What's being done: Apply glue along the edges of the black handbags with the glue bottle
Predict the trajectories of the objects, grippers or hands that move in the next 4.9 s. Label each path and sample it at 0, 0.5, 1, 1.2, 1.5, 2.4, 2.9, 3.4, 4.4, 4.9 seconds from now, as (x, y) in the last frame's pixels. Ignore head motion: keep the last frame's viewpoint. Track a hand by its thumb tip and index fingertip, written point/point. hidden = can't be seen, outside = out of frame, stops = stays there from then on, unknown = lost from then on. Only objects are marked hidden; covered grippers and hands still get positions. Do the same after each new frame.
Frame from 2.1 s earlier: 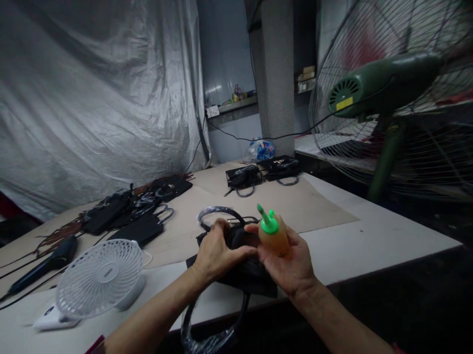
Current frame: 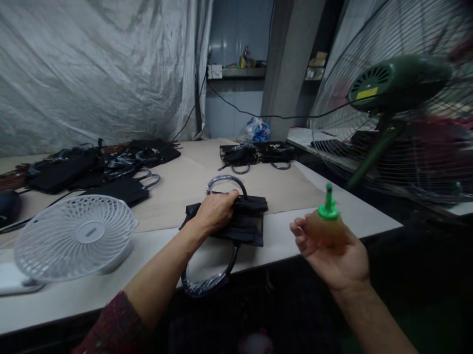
black handbag with wrapped handles: (231, 220) (229, 216) (228, 221) (228, 210) (238, 205) (243, 213) (243, 211) (245, 212) (246, 215) (247, 215)
glue bottle with green nozzle: (327, 226) (283, 212) (277, 207) (291, 199) (335, 215) (343, 213) (326, 182) (324, 175) (327, 176) (323, 182)
left hand: (228, 204)/(234, 199) (225, 207)/(234, 202) (232, 213)/(235, 205) (228, 197)/(234, 196) (244, 180)/(247, 182) (244, 186)/(255, 180) (252, 176)/(255, 176) stops
right hand: (334, 216)/(312, 216) (287, 198)/(271, 204) (283, 191)/(272, 196) (298, 186)/(283, 190) (340, 200)/(326, 200) (348, 205)/(345, 199) (324, 181)/(327, 174) (320, 173)/(324, 169) (320, 176)/(323, 171) (319, 180)/(319, 176)

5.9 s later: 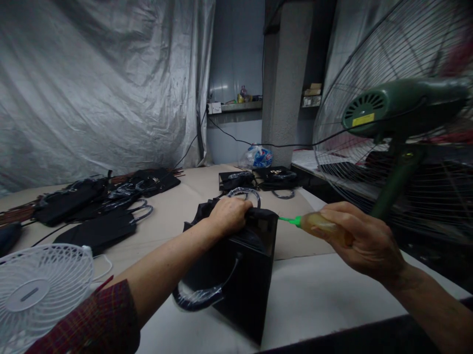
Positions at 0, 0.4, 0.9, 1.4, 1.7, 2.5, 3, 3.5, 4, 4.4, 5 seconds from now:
black handbag with wrapped handles: (234, 265) (233, 266) (234, 266) (233, 266) (233, 266) (230, 262) (227, 258) stops
glue bottle with green nozzle: (324, 226) (319, 236) (315, 247) (317, 247) (315, 252) (312, 258) (314, 254) (309, 260) (306, 262) (306, 256) (304, 264)
left hand: (243, 214)/(248, 214) (243, 214)/(248, 214) (244, 215)/(249, 214) (243, 215)/(248, 214) (243, 215)/(249, 214) (239, 216)/(248, 210) (236, 215)/(241, 209) stops
right hand: (315, 230)/(314, 219) (314, 237)/(312, 229) (313, 244)/(308, 236) (315, 248)/(308, 238) (314, 252)/(306, 241) (314, 259)/(304, 249) (312, 255)/(304, 247) (309, 259)/(299, 252) (304, 260)/(296, 253) (305, 260)/(298, 256) (302, 266)/(295, 263)

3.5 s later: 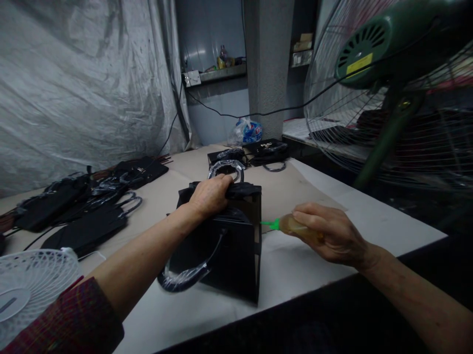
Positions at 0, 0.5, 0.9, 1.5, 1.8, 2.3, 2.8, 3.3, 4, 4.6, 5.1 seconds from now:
black handbag with wrapped handles: (220, 238) (219, 237) (219, 236) (218, 235) (217, 235) (218, 235) (218, 235) (217, 237) (216, 241) (214, 246) (214, 250)
glue bottle with green nozzle: (299, 227) (295, 230) (296, 224) (294, 232) (293, 239) (292, 237) (294, 234) (288, 241) (291, 238) (289, 236) (292, 240)
left hand: (224, 194)/(230, 188) (223, 194)/(229, 188) (224, 194)/(229, 188) (222, 193)/(228, 187) (223, 194)/(228, 187) (223, 194)/(228, 187) (222, 195)/(227, 187) (222, 194)/(227, 187) (221, 198)/(224, 191) (219, 201)/(222, 195) (215, 205)/(220, 197)
right hand: (299, 227)/(288, 221) (293, 228)/(286, 223) (295, 228)/(287, 225) (292, 234)/(285, 233) (290, 237)/(285, 236) (287, 238)/(281, 236) (288, 236)/(284, 230) (282, 240)/(281, 237) (280, 238)/(285, 237) (281, 230)/(291, 232) (285, 235)/(294, 237)

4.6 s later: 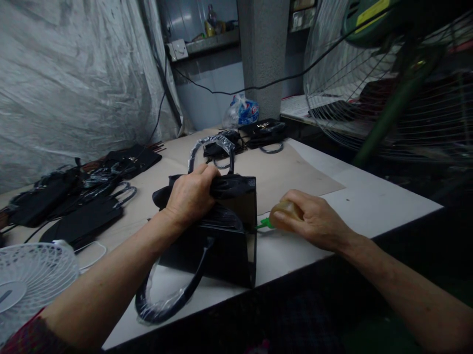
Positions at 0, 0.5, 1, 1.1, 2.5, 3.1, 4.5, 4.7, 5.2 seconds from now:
black handbag with wrapped handles: (210, 230) (210, 234) (211, 233) (211, 233) (208, 243) stops
glue bottle with green nozzle: (285, 216) (288, 220) (291, 218) (290, 218) (293, 238) (297, 254) (300, 263) (300, 270) (306, 278)
left hand: (213, 186)/(216, 179) (208, 190)/(214, 181) (209, 190)/(215, 182) (210, 190)/(215, 182) (207, 199)/(212, 190) (206, 203)/(212, 193) stops
right hand: (277, 211)/(287, 212) (281, 216)/(290, 217) (280, 218)/(287, 216) (280, 218)/(287, 217) (287, 238)/(290, 235) (291, 249)/(290, 242) (293, 262)/(293, 255) (297, 270)/(295, 259) (296, 268)/(295, 262)

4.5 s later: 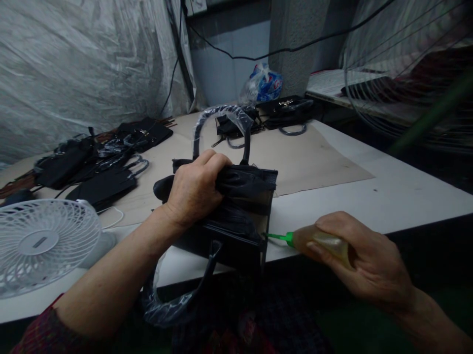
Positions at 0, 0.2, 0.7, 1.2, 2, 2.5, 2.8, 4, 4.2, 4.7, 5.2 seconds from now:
black handbag with wrapped handles: (222, 218) (222, 218) (221, 220) (222, 221) (216, 228) (213, 236) (212, 251) (224, 243) stops
glue bottle with green nozzle: (319, 245) (318, 251) (324, 260) (327, 259) (328, 271) (324, 267) (327, 272) (327, 276) (327, 256) (330, 280) (333, 291)
left hand: (222, 177)/(227, 169) (222, 178)/(227, 168) (221, 180)/(227, 170) (220, 181)/(228, 171) (219, 191)/(224, 180) (211, 199)/(222, 186) (209, 214)/(221, 204) (210, 232)/(228, 217) (209, 232)/(228, 216) (210, 230)/(228, 216) (219, 228)/(230, 216)
right hand: (310, 243)/(312, 236) (314, 251)/(315, 241) (314, 249)/(314, 244) (317, 251)/(317, 244) (316, 258)/(315, 253) (319, 260)/(317, 256) (316, 260)/(315, 256) (319, 262)/(318, 251) (321, 254)/(323, 245) (323, 276)/(321, 262) (323, 278)/(320, 264)

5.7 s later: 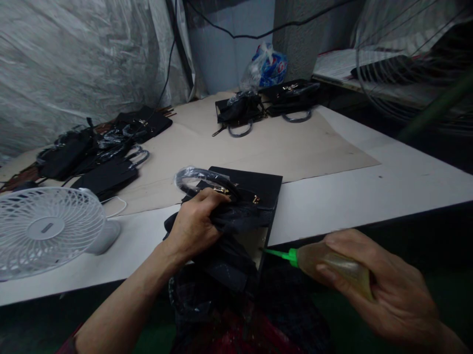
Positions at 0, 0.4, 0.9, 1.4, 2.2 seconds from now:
glue bottle with green nozzle: (331, 266) (342, 294) (333, 268) (342, 283) (351, 292)
right hand: (327, 271)/(325, 258) (329, 280)/(322, 263) (326, 269)/(325, 253) (333, 280)/(333, 264) (339, 294)/(338, 279)

